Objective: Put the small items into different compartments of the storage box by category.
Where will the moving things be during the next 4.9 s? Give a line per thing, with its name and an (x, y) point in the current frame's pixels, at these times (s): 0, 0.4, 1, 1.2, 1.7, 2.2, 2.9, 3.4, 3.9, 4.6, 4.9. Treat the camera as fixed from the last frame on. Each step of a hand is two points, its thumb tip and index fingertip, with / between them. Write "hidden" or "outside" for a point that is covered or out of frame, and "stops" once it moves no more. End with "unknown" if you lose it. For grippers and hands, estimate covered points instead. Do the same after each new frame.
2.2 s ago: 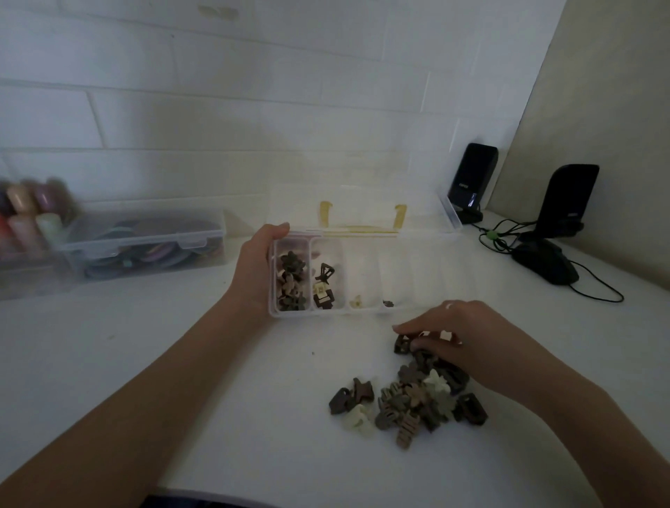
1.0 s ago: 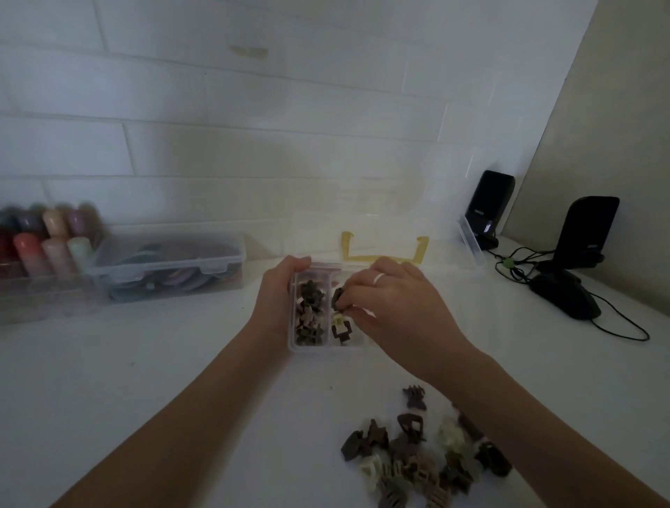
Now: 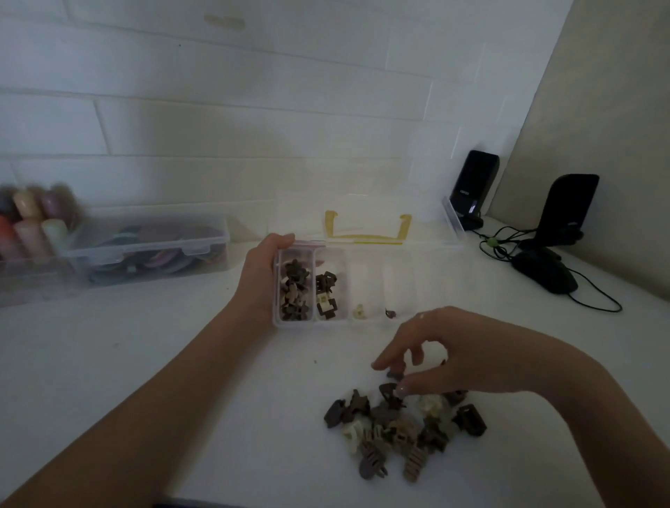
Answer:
clear storage box with yellow handle: (375, 278) (373, 275) (375, 274) (376, 272) (374, 271) (376, 275) (364, 277) (355, 279) (364, 286) (352, 279) (351, 278)
taupe square hair clip: (392, 395) (345, 345) (350, 309) (347, 297) (325, 269) (325, 270) (312, 266) (301, 267) (308, 272) (298, 267) (297, 267)
small gray hair clip: (396, 372) (396, 372) (396, 372) (396, 372) (396, 372) (396, 372) (413, 299) (392, 305) (392, 299) (398, 318) (397, 317)
left hand: (298, 239)/(318, 251) (299, 238)/(317, 251) (300, 239)/(317, 253) (300, 239)/(319, 253) (303, 244)/(318, 253) (303, 237)/(316, 251) (282, 239)/(297, 257) (272, 243)/(281, 251) (281, 258)/(296, 250) (265, 246)/(276, 249) (266, 244)/(272, 249)
right hand: (388, 386)/(364, 363) (348, 362)/(342, 336) (356, 321)/(354, 295) (353, 307)/(350, 294) (335, 278)/(334, 279) (391, 305)/(378, 282) (409, 304)/(411, 297) (395, 312)/(388, 302) (398, 307)/(397, 303) (400, 314)/(396, 307) (387, 318)/(374, 306)

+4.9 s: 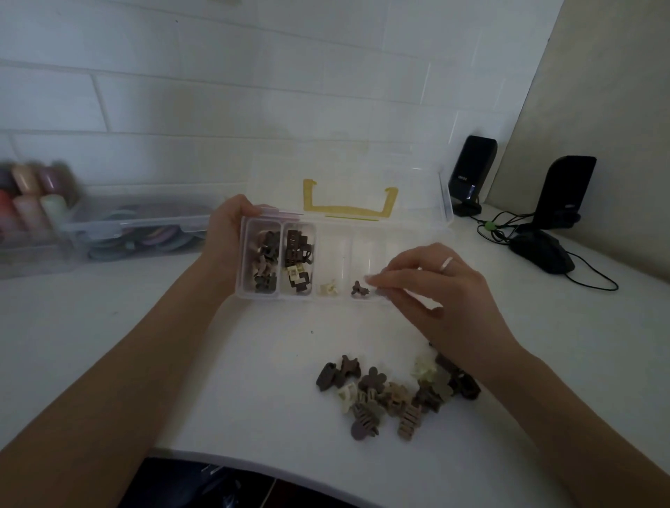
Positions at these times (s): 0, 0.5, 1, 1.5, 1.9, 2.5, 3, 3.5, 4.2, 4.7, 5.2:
clear storage box with yellow handle: (348, 250) (351, 251) (351, 251) (355, 250) (374, 255) (390, 254) (386, 254) (376, 256) (368, 255) (367, 253) (365, 260)
taupe square hair clip: (294, 240) (297, 240) (297, 241) (303, 242) (323, 247) (328, 247) (333, 246) (320, 245) (316, 245) stops
small gray hair clip: (393, 290) (392, 287) hidden hidden hidden hidden (415, 287) hidden hidden (412, 291) (407, 297)
dark gray oval hair clip: (327, 376) (327, 370) (364, 282) (370, 284) (370, 284) (401, 257) (426, 234) (377, 265) (348, 288) (347, 287) (340, 290)
small brown hair clip: (350, 367) (350, 367) (350, 367) (350, 367) (350, 367) (350, 367) (350, 367) (350, 367) (350, 367) (346, 365) (426, 225)
left hand: (263, 215)/(269, 221) (267, 215)/(272, 219) (266, 216)/(270, 225) (274, 216)/(279, 224) (295, 223)/(307, 234) (315, 219)/(329, 229) (302, 220)/(322, 237) (288, 220)/(307, 226) (282, 215)/(300, 233) (282, 215)/(297, 226) (274, 217)/(297, 224)
right hand: (382, 284)/(369, 272) (332, 361)/(311, 354) (367, 300)/(372, 276) (367, 300)/(359, 271) (361, 296)/(362, 278) (351, 288)/(331, 274) (417, 241)/(396, 233) (374, 279)/(372, 253) (387, 326)/(391, 324) (345, 362)/(330, 359) (419, 235)/(421, 220)

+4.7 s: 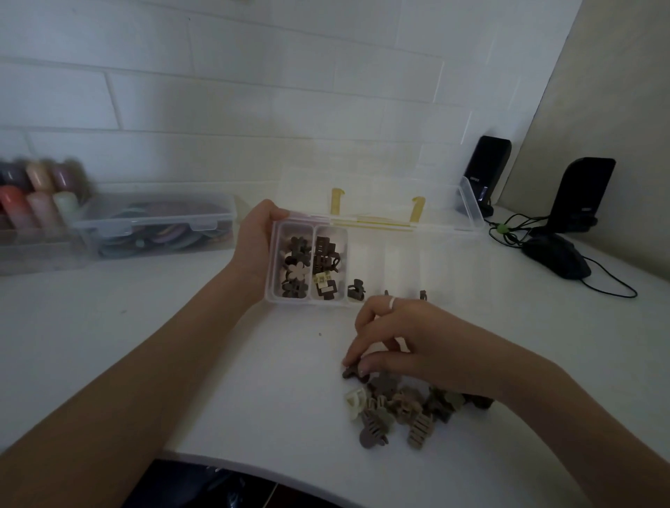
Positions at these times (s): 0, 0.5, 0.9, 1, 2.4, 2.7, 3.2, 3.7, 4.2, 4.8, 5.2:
clear storage box with yellow handle: (377, 256) (375, 263) (375, 262) (375, 263) (414, 267) (413, 261) (391, 259) (391, 260) (392, 258) (394, 261) (400, 264)
taupe square hair clip: (323, 246) (320, 246) (320, 245) (320, 246) hidden hidden (339, 251) (337, 251) (338, 250) (340, 251) (344, 252)
small gray hair clip: (423, 295) (418, 302) hidden hidden hidden hidden hidden (439, 297) (440, 298) (442, 299) (446, 304)
dark gray oval hair clip: (356, 289) (349, 293) (349, 293) (349, 294) hidden hidden (374, 290) (373, 290) (373, 290) (374, 292) (375, 296)
small brown hair clip: (355, 370) (439, 228) (388, 276) (390, 301) hidden hidden (411, 293) (410, 294) (411, 295) (412, 297) (415, 301)
gray flower hair clip: (383, 384) (383, 384) (383, 384) (383, 384) (336, 261) (326, 255) (311, 255) (311, 249) hidden hidden hidden
cream hair clip: (356, 402) (356, 402) (356, 402) (356, 402) (356, 402) (356, 402) (356, 402) (359, 358) (384, 318) (387, 291) (390, 289)
left hand: (291, 215)/(307, 227) (283, 218)/(306, 224) (283, 220)/(306, 223) (282, 221)/(305, 224) (326, 226)/(353, 239) (327, 226)/(347, 243) (305, 216)/(323, 232) (303, 214)/(319, 232) (304, 215)/(313, 230) (306, 219)/(326, 232) (307, 226)/(327, 230)
right hand: (354, 367)/(339, 363) (432, 238)/(435, 223) (397, 282)/(395, 280) (396, 288)/(394, 286) (355, 265)/(363, 268) (330, 258)/(335, 264) (384, 406)/(350, 360) (359, 379)/(335, 347) (360, 344)/(389, 309) (381, 301)/(387, 289) (373, 300)/(392, 286)

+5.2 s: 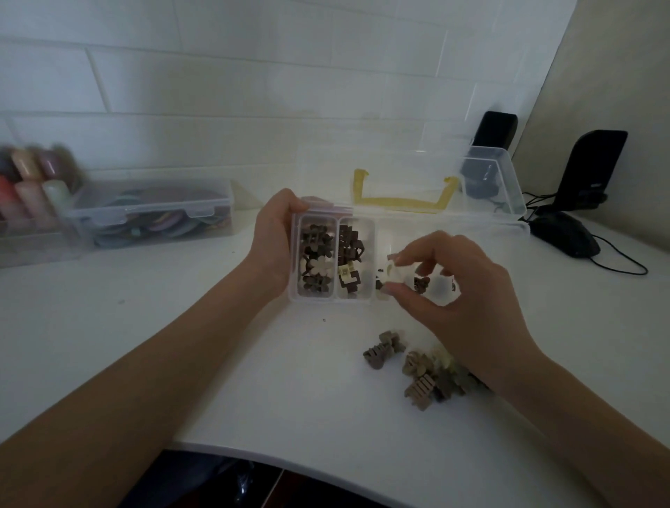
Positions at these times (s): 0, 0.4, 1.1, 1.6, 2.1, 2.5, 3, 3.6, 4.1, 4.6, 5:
clear storage box with yellow handle: (405, 246) (382, 244) (404, 251) (393, 247) (401, 248) (401, 249) (396, 248) (395, 247) (395, 247) (397, 242) (391, 242)
taupe square hair clip: (347, 235) (325, 231) (345, 237) (336, 235) stops
small gray hair clip: (454, 286) (429, 288) hidden hidden hidden hidden (447, 296) hidden hidden hidden hidden
dark gray oval hair clip: (380, 280) (358, 278) (380, 284) (371, 279) (376, 283) (377, 281) (375, 281) (374, 280) (374, 280) stops
small brown hair clip: (422, 284) (398, 285) (421, 292) hidden hidden hidden (414, 289) hidden hidden hidden hidden
cream hair clip: (397, 271) (432, 238) (380, 268) (371, 264) stops
gray round slotted hair clip: (376, 355) (376, 355) (376, 355) (375, 353) (391, 287) (406, 267) (425, 254) hidden hidden hidden hidden
olive flower hair clip: (390, 342) (390, 342) (390, 342) (390, 342) (390, 342) (390, 342) (390, 342) (390, 342) (377, 332) (290, 246) (298, 232)
left hand: (308, 208)/(329, 212) (289, 203)/(311, 208) (308, 209)/(329, 217) (300, 203)/(315, 213) (303, 206)/(322, 214) (304, 207)/(324, 214) (303, 208)/(324, 213) (302, 205)/(322, 212) (299, 203)/(321, 214) (308, 204)/(322, 216) (312, 205)/(328, 217)
right hand: (379, 283)/(399, 268) (429, 247)/(441, 237) (392, 273)/(383, 268) (370, 360)/(357, 344) (380, 302)/(398, 281) (399, 282)/(403, 257) (422, 259)/(422, 255) (381, 340)/(352, 302) (370, 346)/(365, 325) (305, 261)/(311, 254) (363, 251)/(354, 249)

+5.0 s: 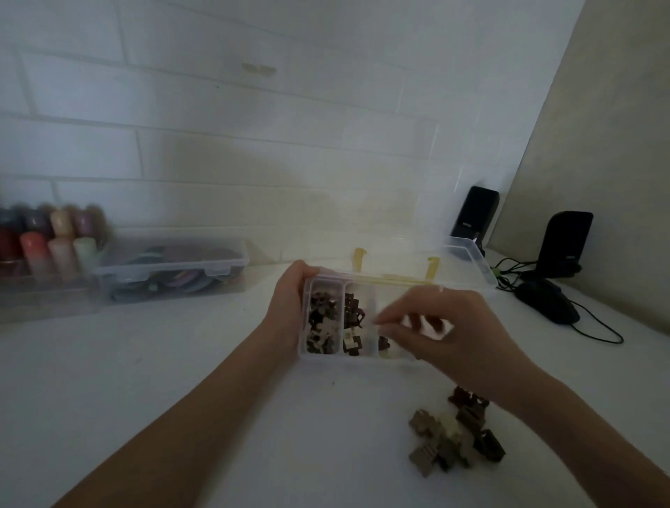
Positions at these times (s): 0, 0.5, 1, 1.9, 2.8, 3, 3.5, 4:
olive flower hair clip: (321, 307) (334, 312) (329, 309) hidden hidden hidden hidden hidden
tan flower hair clip: (423, 423) (423, 423) (406, 364) (321, 326) (325, 316) stops
cream flower hair clip: (450, 426) (450, 426) (450, 426) (450, 426) (450, 426) (450, 426) (450, 426) (398, 406)
left hand: (329, 276)/(340, 286) (318, 266)/(339, 285) (316, 265)/(333, 280) (318, 266)/(328, 284) (321, 269)/(331, 288) (323, 270)/(336, 282) (332, 268)/(349, 282) (332, 270)/(350, 284)
right hand: (379, 327)/(370, 324) (416, 423)/(393, 403) (397, 366)/(408, 364) (321, 326)/(314, 326) (327, 292)/(312, 287) (350, 275)/(333, 264) (456, 419)/(431, 389) (407, 404)/(403, 400)

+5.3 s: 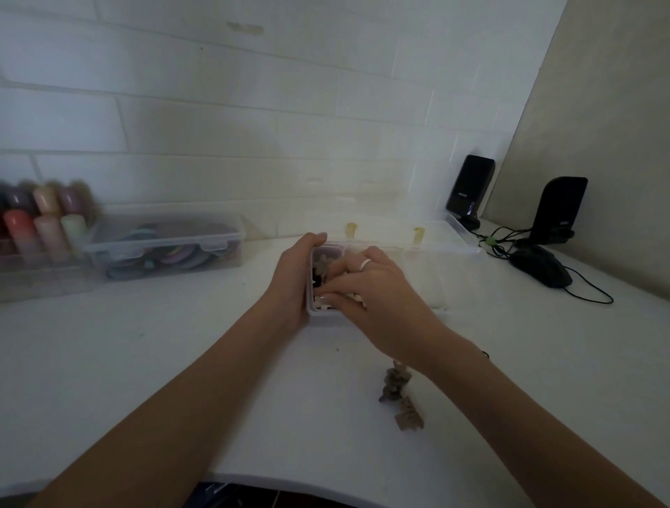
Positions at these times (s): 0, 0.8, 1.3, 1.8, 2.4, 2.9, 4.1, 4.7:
olive flower hair clip: (397, 376) (389, 375) (368, 296) (324, 254) (326, 261) stops
dark flower hair clip: (392, 391) (392, 391) (392, 391) (392, 391) (392, 391) (376, 347) (323, 282) (323, 280)
tan ribbed hair clip: (408, 415) (408, 415) (408, 415) (408, 415) (408, 415) (408, 415) (408, 415) (393, 372)
right hand: (322, 294)/(314, 294) (392, 364)/(380, 362) (375, 299)/(374, 296) (335, 255)/(326, 249) (410, 424)/(367, 367) (362, 352)/(359, 336) (377, 278)/(349, 287) (382, 381)/(382, 368)

